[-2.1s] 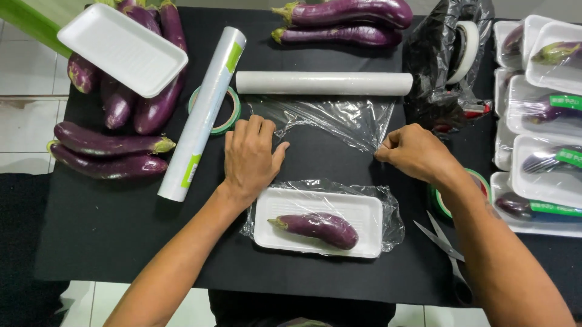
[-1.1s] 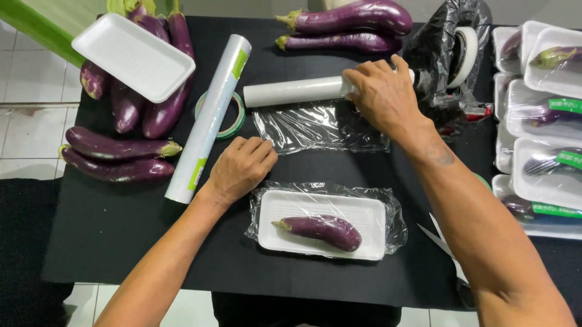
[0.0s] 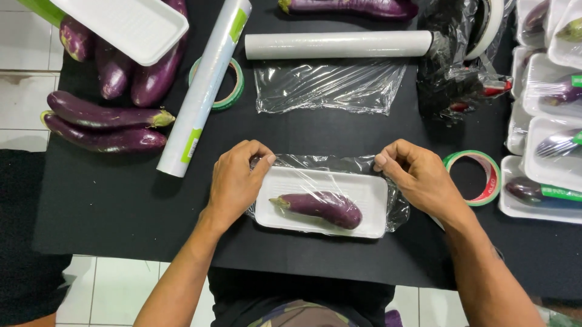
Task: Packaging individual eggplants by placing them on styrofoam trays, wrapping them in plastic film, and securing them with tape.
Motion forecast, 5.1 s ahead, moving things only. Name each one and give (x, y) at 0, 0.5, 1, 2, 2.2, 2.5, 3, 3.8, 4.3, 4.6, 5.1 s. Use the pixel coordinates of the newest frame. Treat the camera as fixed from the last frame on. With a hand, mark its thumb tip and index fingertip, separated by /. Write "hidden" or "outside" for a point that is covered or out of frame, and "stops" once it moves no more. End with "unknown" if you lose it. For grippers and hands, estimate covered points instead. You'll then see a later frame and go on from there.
foam tray with eggplant and plastic film: (321, 203) (321, 203) (322, 203) (319, 204) (321, 197) (334, 169) (330, 187) (329, 190) (320, 199) stops
left hand: (270, 158)/(273, 160) (289, 164)/(287, 165) (298, 155)/(299, 161) (294, 148)/(292, 154) (298, 137)/(293, 143) (306, 150)/(297, 151) (295, 187)/(287, 188) (290, 178)/(285, 185) (288, 194)/(277, 196) (288, 215)/(279, 183) (284, 189)/(285, 174)
right hand: (375, 163)/(376, 167) (358, 168)/(360, 172) (358, 160)/(361, 174) (365, 149)/(367, 166) (371, 142)/(375, 156) (388, 170)/(398, 167) (381, 191)/(386, 191) (375, 181)/(382, 195) (362, 203)/(368, 204) (347, 221)/(365, 210) (356, 210)/(365, 190)

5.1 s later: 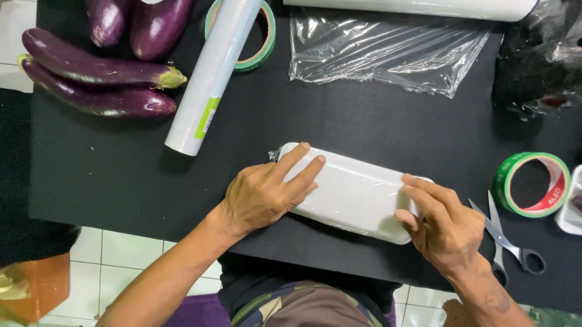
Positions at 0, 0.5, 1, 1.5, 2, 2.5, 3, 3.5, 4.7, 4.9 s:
foam tray with eggplant and plastic film: (351, 194) (346, 207) (354, 203) (351, 207) (355, 205) (361, 200) (389, 179) (363, 179) (372, 200) (374, 201)
left hand: (314, 178)/(320, 163) (337, 222)/(344, 166) (330, 196)/(339, 164) (337, 244)/(340, 170) (341, 225)/(343, 170) (351, 234)/(355, 161) (384, 207)/(415, 176) (348, 138)/(402, 183) (354, 168)/(401, 218) (354, 173)/(401, 219)
right hand: (399, 214)/(412, 191) (403, 193)/(413, 189) (348, 230)/(349, 229) (362, 222)/(359, 232) (355, 229)/(387, 187) (412, 202)/(415, 167) (556, 157)/(453, 122) (428, 109)/(424, 107) (443, 122)/(442, 136) (457, 117)/(454, 132)

